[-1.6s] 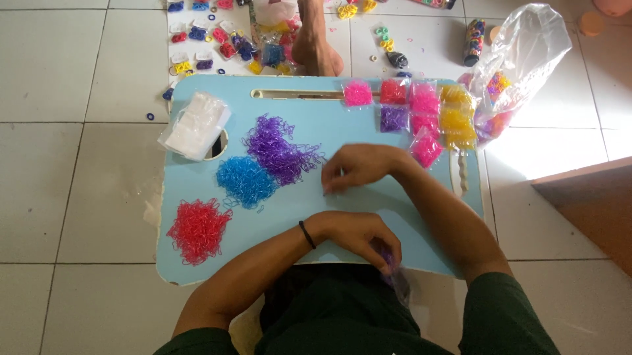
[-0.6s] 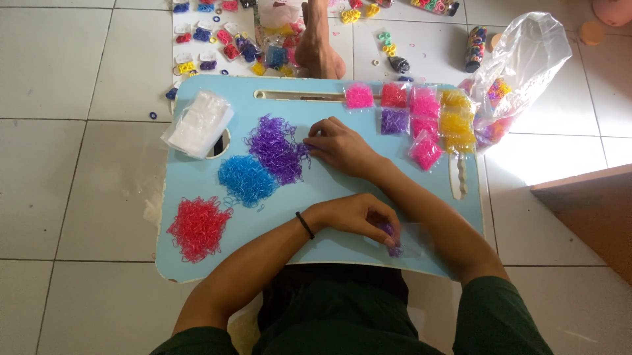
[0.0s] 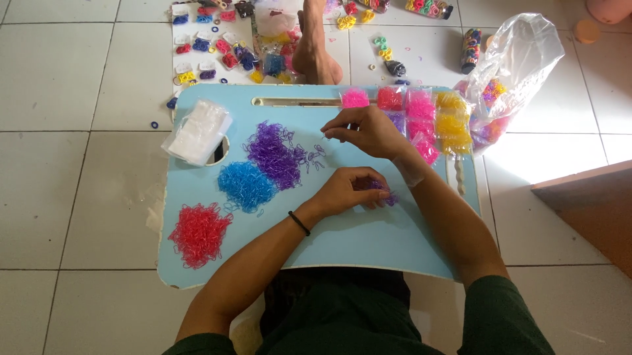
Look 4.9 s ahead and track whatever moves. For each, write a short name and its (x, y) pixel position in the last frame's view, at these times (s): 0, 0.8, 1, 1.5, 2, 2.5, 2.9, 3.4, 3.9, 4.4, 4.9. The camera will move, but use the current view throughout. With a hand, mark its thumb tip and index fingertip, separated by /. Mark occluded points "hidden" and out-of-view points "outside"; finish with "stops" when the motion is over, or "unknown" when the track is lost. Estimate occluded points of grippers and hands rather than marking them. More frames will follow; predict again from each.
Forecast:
small open clear bag of purple rubber bands: (386, 192) (367, 158) (367, 159) (368, 159) (368, 159) (369, 162) (370, 163) (390, 215) (386, 236) stops
pile of loose purple rubber bands: (275, 155) (275, 155) (275, 155) (275, 155) (275, 155) (275, 155) (275, 155) (275, 155) (275, 155) (260, 143) (275, 151)
left hand: (383, 197)/(386, 188) (370, 165)/(369, 155) (368, 164)/(368, 155) (367, 165)/(368, 155) (368, 165)/(368, 155) (371, 167)/(370, 156) (372, 167)/(371, 156) (386, 221)/(391, 211) (382, 243)/(392, 235) stops
right hand: (330, 135)/(325, 132) (383, 104)/(381, 99) (386, 120)/(381, 116) (382, 137)/(375, 132) (384, 141)/(378, 136) (379, 147)/(372, 149) (378, 154)/(379, 155) (337, 147)/(331, 120) (287, 189)/(277, 122) (261, 162)/(240, 142) (283, 157)/(264, 147)

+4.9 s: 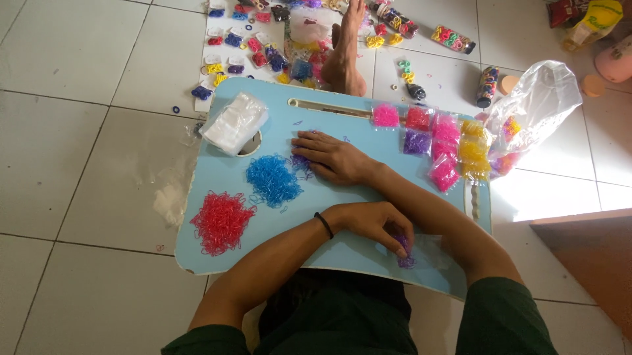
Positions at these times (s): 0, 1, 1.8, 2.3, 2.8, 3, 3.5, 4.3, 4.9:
small open clear bag of purple rubber bands: (407, 250) (408, 245) (312, 98) (271, 85) (279, 84) (284, 86) (286, 90) (281, 90) (360, 137)
pile of loose purple rubber bands: (314, 158) (377, 186) (389, 203) (389, 203) (389, 203) (389, 203) (389, 203) (389, 203) (383, 195)
left hand: (402, 257)/(409, 252) (402, 250)/(410, 243) (316, 106)/(311, 99) (267, 91)/(261, 87) (276, 93)/(270, 87) (283, 94)/(277, 88) (283, 97)/(278, 92) (281, 95)/(276, 87) (364, 139)/(359, 133)
right hand: (312, 165)/(294, 153) (368, 178)/(358, 170) (344, 181)/(333, 167) (303, 175)/(295, 169) (352, 196)/(345, 186) (327, 208)/(315, 193) (308, 147)/(297, 133) (320, 198)/(304, 184) (364, 218)/(366, 176)

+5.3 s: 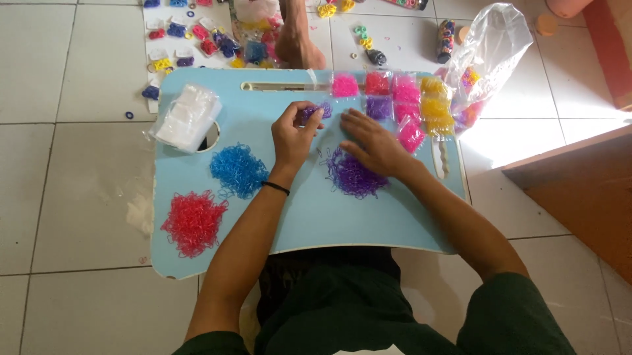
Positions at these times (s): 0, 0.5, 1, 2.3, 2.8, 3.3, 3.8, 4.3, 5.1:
small open clear bag of purple rubber bands: (316, 109) (318, 115) (320, 114) (323, 118) (329, 121) (327, 115) (329, 103) (333, 106) (333, 90)
left hand: (321, 113)/(316, 109) (324, 117)/(318, 111) (324, 117)/(319, 112) (327, 119)/(321, 114) (331, 120)/(323, 114) (331, 115)/(327, 115) (333, 104)/(330, 100) (335, 107)/(332, 100) (334, 97)/(332, 89)
right hand: (343, 148)/(341, 126) (339, 195)/(334, 171) (348, 179)/(343, 174) (326, 162)/(325, 161) (306, 147)/(301, 140) (329, 184)/(327, 178) (338, 175)/(335, 172) (352, 186)/(350, 182) (291, 243)/(294, 212)

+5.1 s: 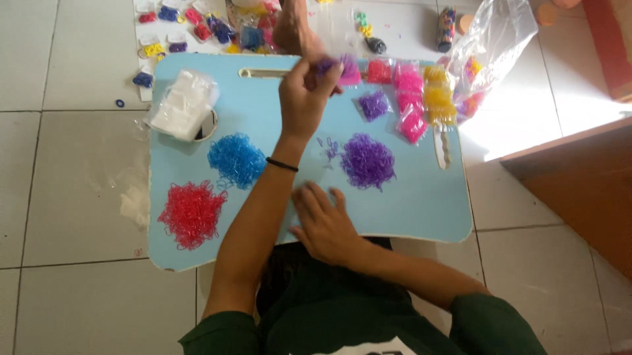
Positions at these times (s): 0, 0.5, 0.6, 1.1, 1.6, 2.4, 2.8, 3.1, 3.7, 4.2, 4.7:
small open clear bag of purple rubber bands: (337, 65) (344, 36) (343, 45) (322, 58) (327, 77) (330, 80) stops
left hand: (338, 72)/(335, 64) (341, 49)/(333, 31) (342, 55)/(335, 39) (327, 64)/(322, 61) (330, 77)/(326, 72) (334, 81)/(330, 77) stops
right hand: (291, 226)/(294, 195) (273, 214)/(269, 182) (278, 208)/(274, 174) (359, 164)/(358, 156) (339, 141)/(343, 141) (342, 138)/(345, 135) (343, 139)/(347, 136) (350, 130)/(351, 129) (256, 149)/(257, 147) (256, 147)/(253, 147) (255, 144)/(250, 142)

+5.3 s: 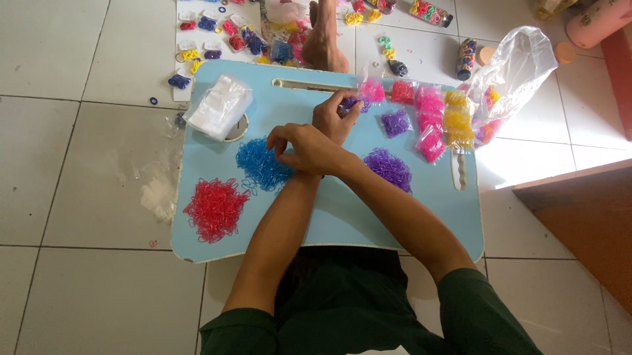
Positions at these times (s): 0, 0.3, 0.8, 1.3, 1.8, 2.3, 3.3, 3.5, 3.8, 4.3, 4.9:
right hand: (287, 153)/(282, 150) (288, 153)/(282, 150) (280, 153)/(274, 151) (281, 151)/(280, 151) (282, 152)/(281, 154) (305, 147)/(304, 146) (373, 181)/(371, 179) (382, 172)/(377, 168) (379, 175)/(376, 166) (378, 168)/(375, 160) (274, 155)/(265, 146)

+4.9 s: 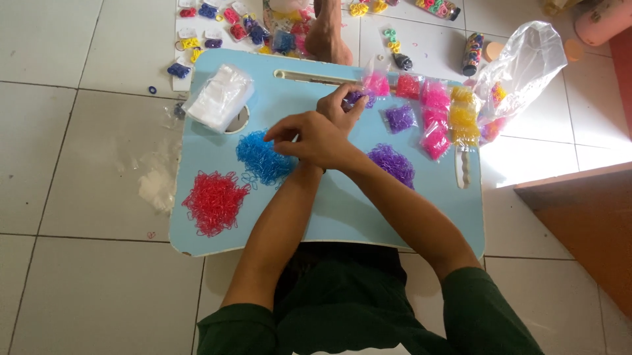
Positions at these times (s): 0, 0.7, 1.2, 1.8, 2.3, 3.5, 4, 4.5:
right hand: (278, 146)/(269, 137) (272, 144)/(260, 130) (277, 138)/(262, 127) (274, 140)/(264, 124) (355, 153)/(355, 137) (381, 169)/(378, 166) (373, 158)/(366, 155) (331, 138)/(319, 122)

